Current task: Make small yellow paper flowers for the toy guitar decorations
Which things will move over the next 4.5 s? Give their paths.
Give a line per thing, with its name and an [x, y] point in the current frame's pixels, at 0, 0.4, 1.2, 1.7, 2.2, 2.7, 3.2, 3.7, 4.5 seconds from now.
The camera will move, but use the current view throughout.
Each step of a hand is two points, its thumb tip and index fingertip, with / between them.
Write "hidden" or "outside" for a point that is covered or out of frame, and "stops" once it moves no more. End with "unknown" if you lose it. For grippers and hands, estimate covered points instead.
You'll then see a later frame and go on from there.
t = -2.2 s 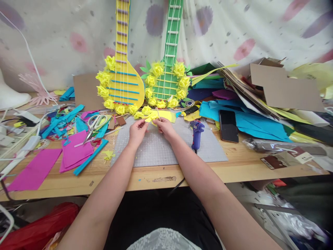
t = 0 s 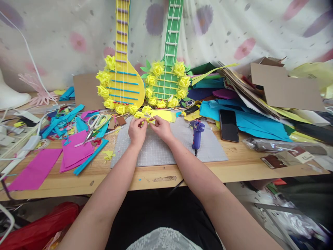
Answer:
thin wooden stick: [150, 121] [150, 122] [151, 122] [150, 122] [150, 121] [150, 120] [153, 117] [155, 117] [158, 114]

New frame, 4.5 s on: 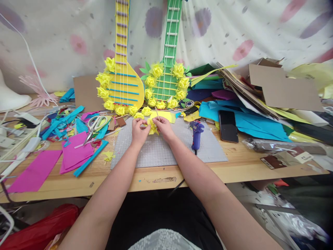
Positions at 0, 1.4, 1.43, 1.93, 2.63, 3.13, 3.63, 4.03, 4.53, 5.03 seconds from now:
yellow paper flower cutout: [152, 126] [151, 118] [151, 118] [148, 121] [150, 119] [149, 117] stops
thin wooden stick: [158, 115] [160, 114] [160, 114] [152, 119] [158, 116] hidden hidden hidden hidden hidden
right hand: [152, 119]/[155, 122] [156, 117]/[155, 120] [156, 117]/[156, 120] [151, 121]/[151, 123] [152, 116]/[159, 122] [151, 121]/[153, 120] [151, 121]/[153, 118] [151, 121]/[153, 118] [150, 121]/[153, 118] [157, 115]/[154, 115]

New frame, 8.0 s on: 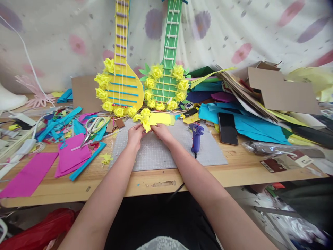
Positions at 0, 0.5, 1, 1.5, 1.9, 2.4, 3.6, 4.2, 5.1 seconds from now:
right hand: [150, 126]/[151, 131] [147, 126]/[151, 118] [150, 123]/[151, 121] [149, 122]/[151, 122] [146, 125]/[148, 123] [145, 127]/[148, 123] [145, 125]/[150, 130] [148, 125]/[147, 122] [151, 124]/[157, 118]

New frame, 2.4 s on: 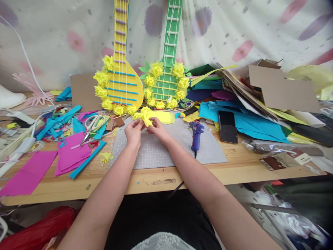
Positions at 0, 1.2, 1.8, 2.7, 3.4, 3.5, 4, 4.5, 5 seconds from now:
right hand: [145, 125]/[147, 121] [145, 124]/[150, 128] [148, 123]/[147, 120] [151, 122]/[157, 116] [146, 127]/[149, 130] [146, 126]/[149, 131] [145, 128]/[149, 128] stops

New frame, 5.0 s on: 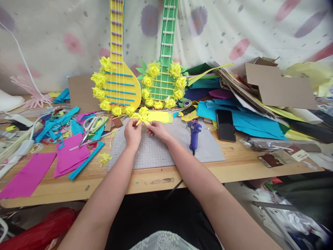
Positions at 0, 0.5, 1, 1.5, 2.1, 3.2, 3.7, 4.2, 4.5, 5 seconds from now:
yellow paper flower cutout: [142, 118] [140, 120] [140, 119] [140, 120] [141, 120] [140, 118] [140, 118] [139, 119] [131, 115] [143, 118]
thin wooden stick: [145, 124] [145, 123] [144, 124] [144, 123] [144, 123] [144, 123] [143, 124] [143, 125] [142, 125] [151, 117]
left hand: [142, 123]/[139, 122] [138, 124]/[139, 122] [138, 122]/[137, 122] [139, 123]/[137, 123] [139, 123]/[137, 122] [138, 120]/[138, 122] [138, 119]/[137, 121] [138, 120]/[136, 120] [126, 119]/[125, 118] [139, 122]/[136, 123]

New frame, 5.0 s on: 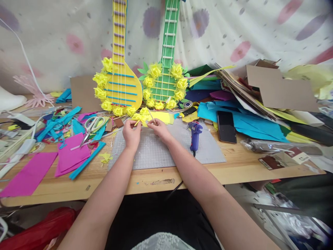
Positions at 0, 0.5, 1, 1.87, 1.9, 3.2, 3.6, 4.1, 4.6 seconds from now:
yellow paper flower cutout: [144, 119] [146, 117] [150, 121] [147, 121] [147, 121] [147, 123] [147, 123] stops
thin wooden stick: [152, 117] [157, 115] [157, 115] [152, 121] [152, 121] [152, 120] [152, 121] [152, 124] [152, 125]
left hand: [140, 122]/[137, 123] [134, 121]/[135, 120] [145, 127]/[140, 122] [147, 127]/[145, 120] [147, 126]/[146, 121] [146, 126]/[147, 122] [145, 126]/[147, 122] [142, 127]/[145, 124] [143, 127]/[145, 125]
right hand: [148, 124]/[150, 125] [152, 121]/[154, 122] [155, 122]/[155, 122] [148, 124]/[146, 123] stops

